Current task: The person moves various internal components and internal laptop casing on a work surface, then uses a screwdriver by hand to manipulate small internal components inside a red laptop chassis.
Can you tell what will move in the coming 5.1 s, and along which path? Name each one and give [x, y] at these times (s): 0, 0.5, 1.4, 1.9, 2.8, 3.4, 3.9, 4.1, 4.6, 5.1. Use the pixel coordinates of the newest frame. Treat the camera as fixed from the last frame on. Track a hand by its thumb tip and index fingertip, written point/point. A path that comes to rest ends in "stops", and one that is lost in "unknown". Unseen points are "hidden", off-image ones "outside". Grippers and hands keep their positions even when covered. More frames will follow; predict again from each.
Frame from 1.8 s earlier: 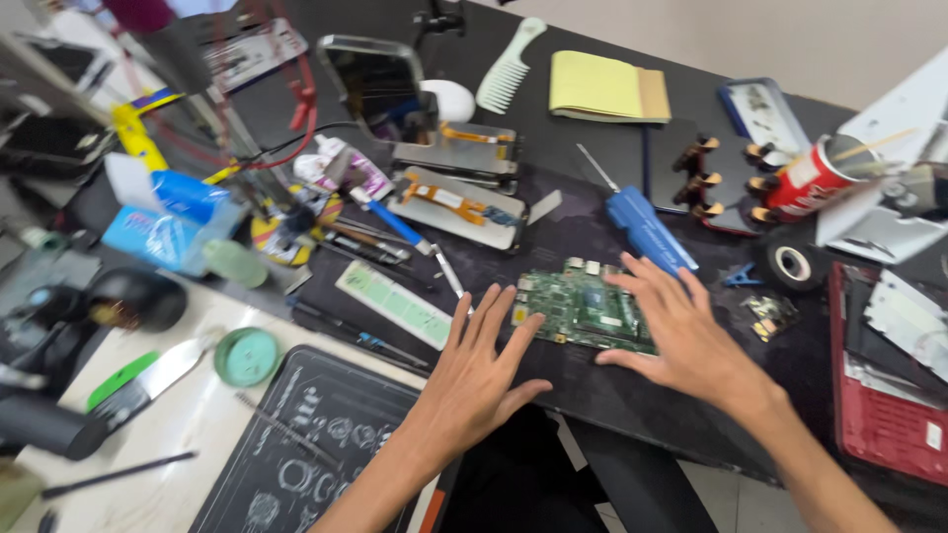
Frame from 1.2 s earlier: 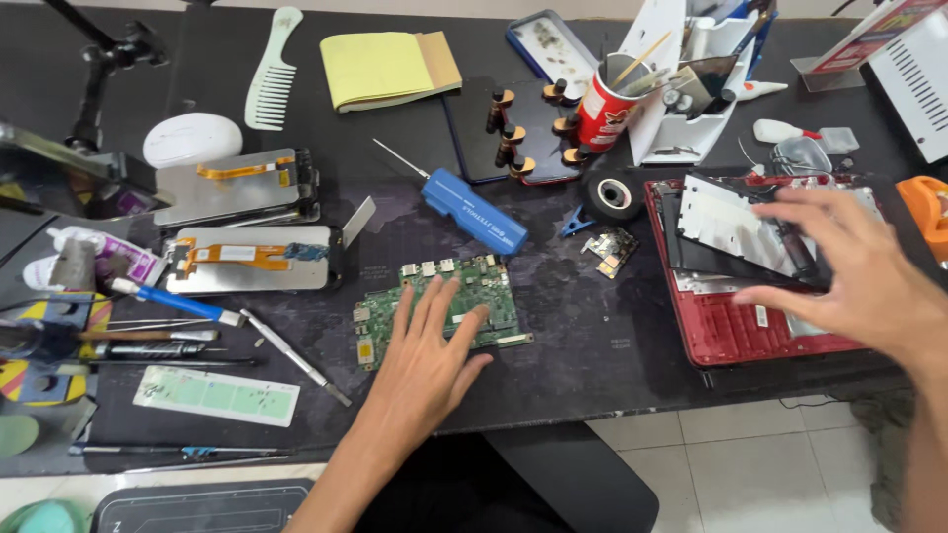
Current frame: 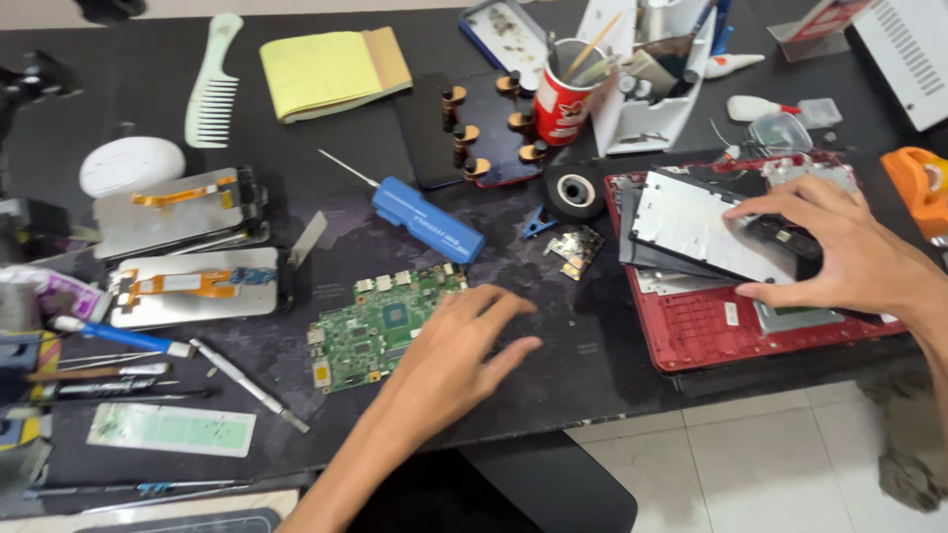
black cover plate with silver sheet: [721, 231] [542, 279] [427, 320] [424, 314] [428, 303] [430, 286] [430, 254] [429, 256] [423, 263] [423, 263]
small black speaker module with wires: [778, 234] [657, 256] [437, 295] [437, 295] [371, 271] [415, 247] [436, 252] stops
blue electric tool with metal tip: [428, 219] [428, 219] [428, 219] [376, 195] [368, 170] stops
red laptop chassis: [748, 274] [748, 274] [748, 274] [748, 274] [748, 274] [748, 274] [748, 274] [748, 274] [765, 286] [741, 277]
left hand: [532, 349]/[524, 310] [380, 397]/[324, 289] [391, 381]/[342, 315] [393, 368]/[365, 318] [395, 358]/[369, 307] [397, 337]/[372, 287] [409, 302]/[368, 260] [439, 310]/[408, 264] [675, 299]/[631, 237] [623, 266]/[610, 252]
right hand: [752, 299]/[740, 220] [604, 348]/[556, 255] [411, 280]/[393, 217] [360, 226]/[340, 166] [325, 272]/[321, 245] [421, 257]/[419, 240] [465, 251]/[434, 212] [572, 310]/[546, 270] [873, 281]/[920, 269] [872, 259]/[887, 266]

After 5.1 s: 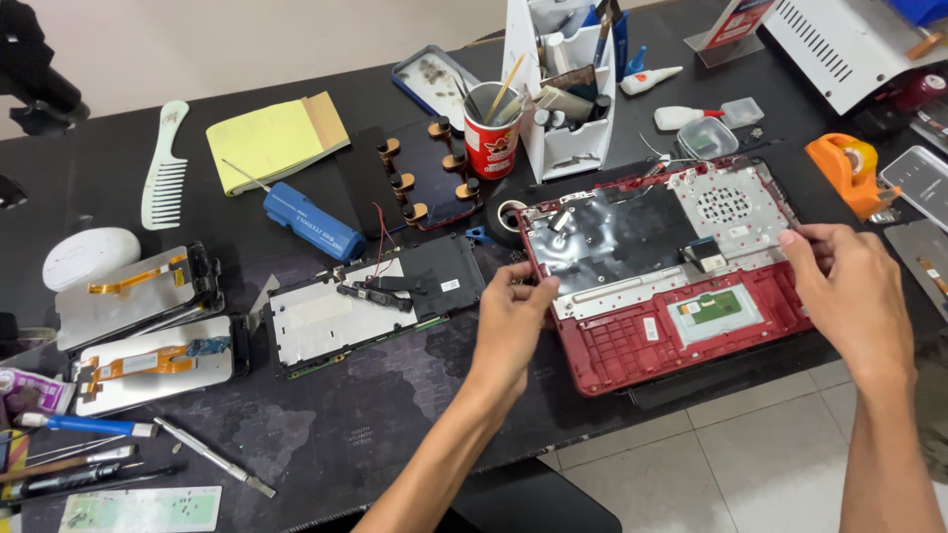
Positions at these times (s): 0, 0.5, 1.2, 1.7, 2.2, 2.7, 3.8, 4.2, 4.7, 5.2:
red laptop chassis: [671, 274] [635, 272] [441, 296] outside outside outside outside outside outside outside
thin dark metal rod tool: outside outside outside outside outside outside [95, 466] hidden hidden hidden
left hand: [554, 280]/[545, 268] [514, 240]/[524, 241] [266, 319]/[294, 307] outside/[153, 494] outside outside outside outside outside outside
right hand: [788, 239]/[807, 242] [772, 232]/[760, 237] [593, 360]/[602, 336] [586, 331]/[567, 295] [355, 443]/[330, 415] outside [95, 488]/[78, 468] outside outside outside

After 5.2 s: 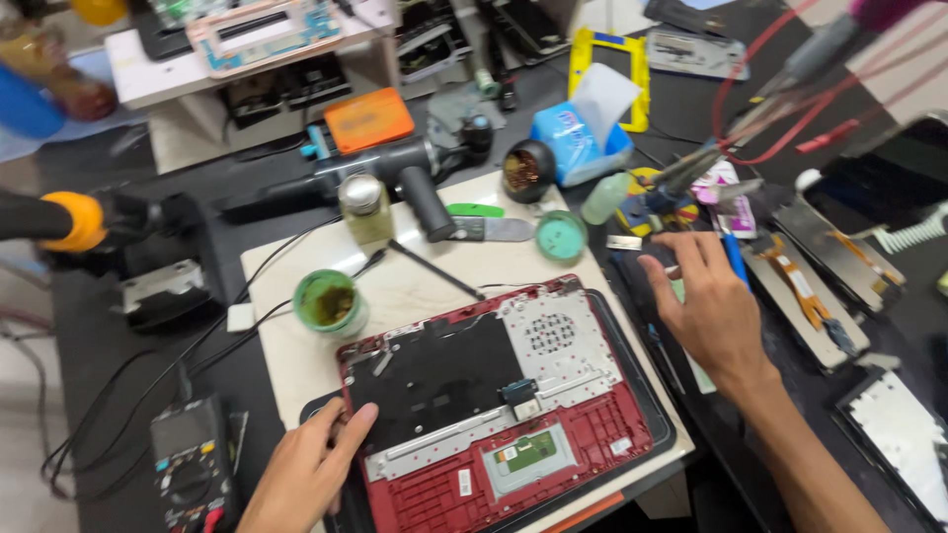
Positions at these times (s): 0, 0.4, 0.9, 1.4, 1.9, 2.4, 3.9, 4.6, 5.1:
red laptop chassis: [489, 407] [495, 389] [497, 381] [533, 397] [539, 418] stops
black and blue precision screwdriver: [652, 338] [652, 338] [652, 338] [652, 338] [652, 338] [657, 302] [683, 252] [666, 259] [672, 266]
left hand: [365, 418]/[355, 439] [370, 404]/[352, 403] [378, 388]/[344, 399] [419, 376]/[372, 387] [498, 360]/[475, 346] [565, 309]/[565, 290] [560, 305]/[566, 293] [572, 290]/[585, 277] [608, 305]/[616, 285]
right hand: [650, 266]/[662, 246] [787, 225]/[800, 207] [768, 239]/[787, 206] [647, 326]/[673, 328] [748, 271]/[746, 259] [641, 306]/[648, 274] [659, 266]/[724, 232] [647, 276]/[699, 236] [629, 289]/[693, 246]

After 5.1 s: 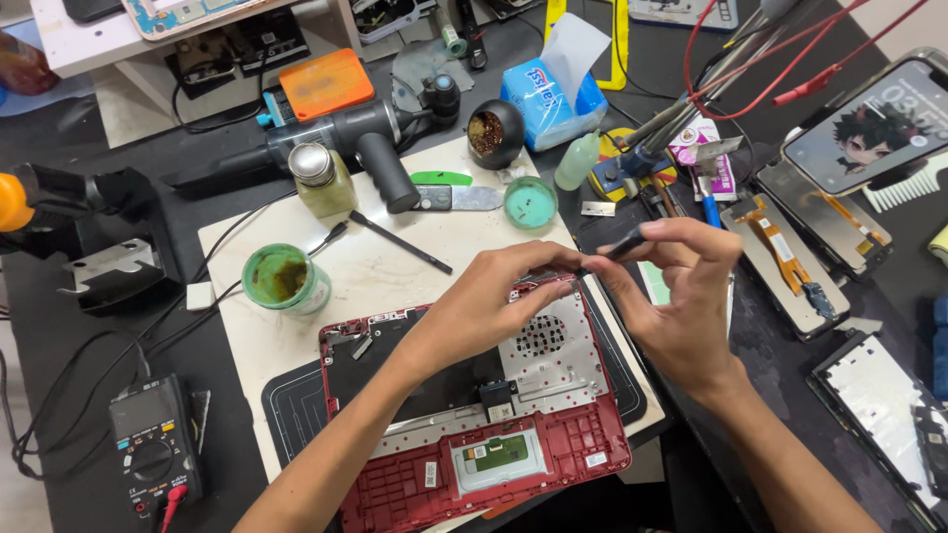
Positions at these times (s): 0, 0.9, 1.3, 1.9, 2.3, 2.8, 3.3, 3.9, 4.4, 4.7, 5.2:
black and blue precision screwdriver: [622, 247] [647, 248] [646, 248] [635, 250] [642, 249] [691, 219] [711, 197] [674, 204] [657, 211] [627, 216] [470, 254]
left hand: [570, 287]/[580, 264] [612, 278]/[586, 261] [614, 283]/[593, 250] [604, 272]/[590, 241] [603, 276]/[586, 243] [559, 311]/[554, 282] [544, 275]/[535, 268] [570, 264]/[563, 242] [578, 245]/[578, 229] [587, 279]/[593, 258] [376, 277]/[397, 277]
right hand: [593, 268]/[656, 221] [604, 280]/[650, 234] [600, 265]/[646, 221] [601, 287]/[641, 232] [596, 288]/[640, 232] [647, 226]/[706, 168] [682, 186]/[737, 152] [672, 190]/[724, 156] [646, 202]/[694, 161] [643, 209]/[692, 163] [601, 226]/[633, 193]

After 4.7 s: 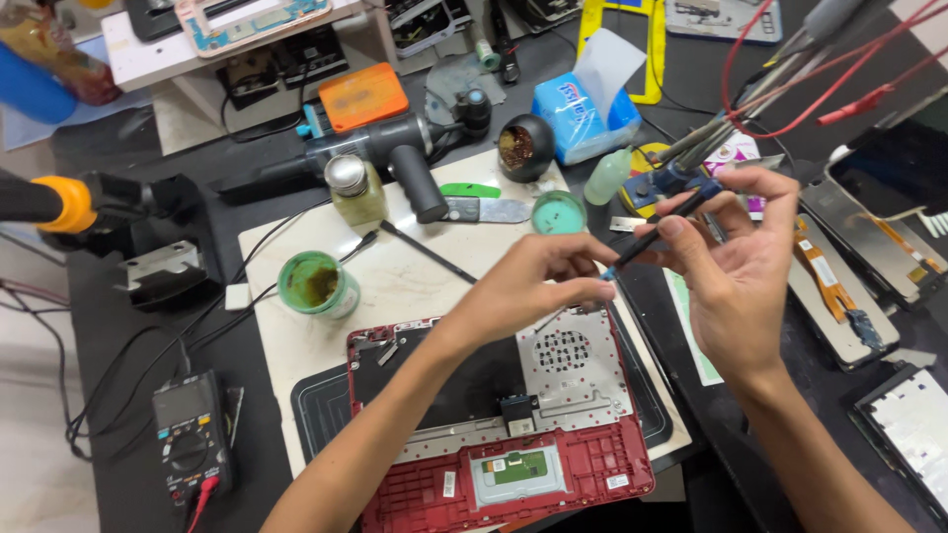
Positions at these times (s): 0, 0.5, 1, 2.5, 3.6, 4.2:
black and blue precision screwdriver: [652, 237] [623, 236] [404, 297] [372, 307] [356, 323] [364, 318]
left hand: [613, 293]/[620, 272] [406, 285]/[425, 286] [353, 345]/[358, 330] [369, 351]/[378, 336] [370, 354]/[378, 337] [373, 358]/[379, 338]
right hand: [671, 224]/[723, 179] [629, 240]/[662, 208] [430, 293]/[434, 259] [393, 309]/[386, 279] [375, 329]/[362, 292] [386, 331]/[368, 293]

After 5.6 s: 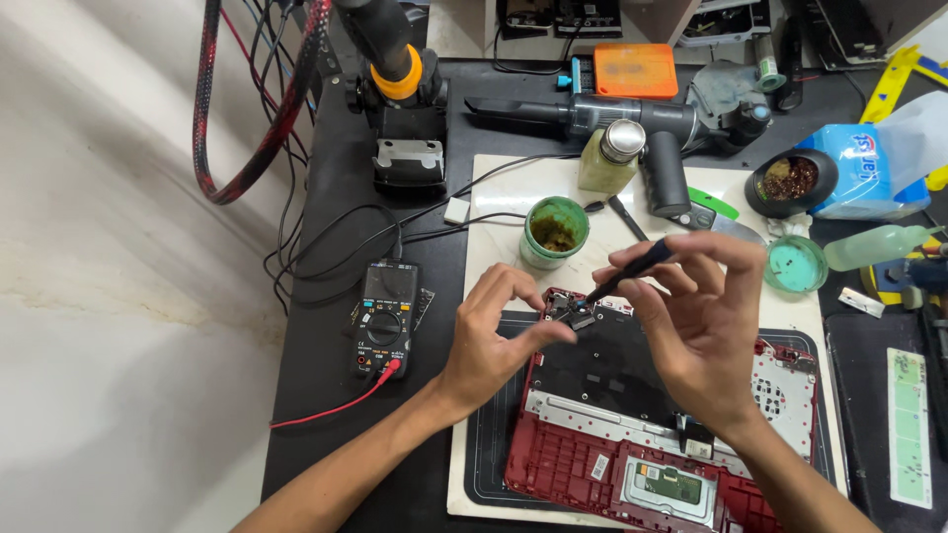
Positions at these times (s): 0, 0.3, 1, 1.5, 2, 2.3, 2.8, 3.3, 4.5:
black and blue precision screwdriver: [622, 274] [614, 284] [622, 280] [612, 263] [595, 297] [605, 282] [592, 278] [582, 288] [584, 290]
left hand: [571, 336]/[538, 309] [569, 325]/[564, 316] [539, 296]/[547, 286] [544, 312]/[557, 297] [531, 301]/[556, 286] [531, 303]/[556, 287] [530, 302]/[554, 287] [532, 306]/[550, 288] [541, 325]/[556, 284]
right hand: [629, 289]/[676, 239] [621, 305]/[665, 258] [625, 300]/[667, 262] [607, 271]/[659, 231] [606, 303]/[631, 287] [594, 278]/[648, 247] [611, 293]/[621, 269] [590, 303]/[603, 278] [579, 322]/[614, 274]

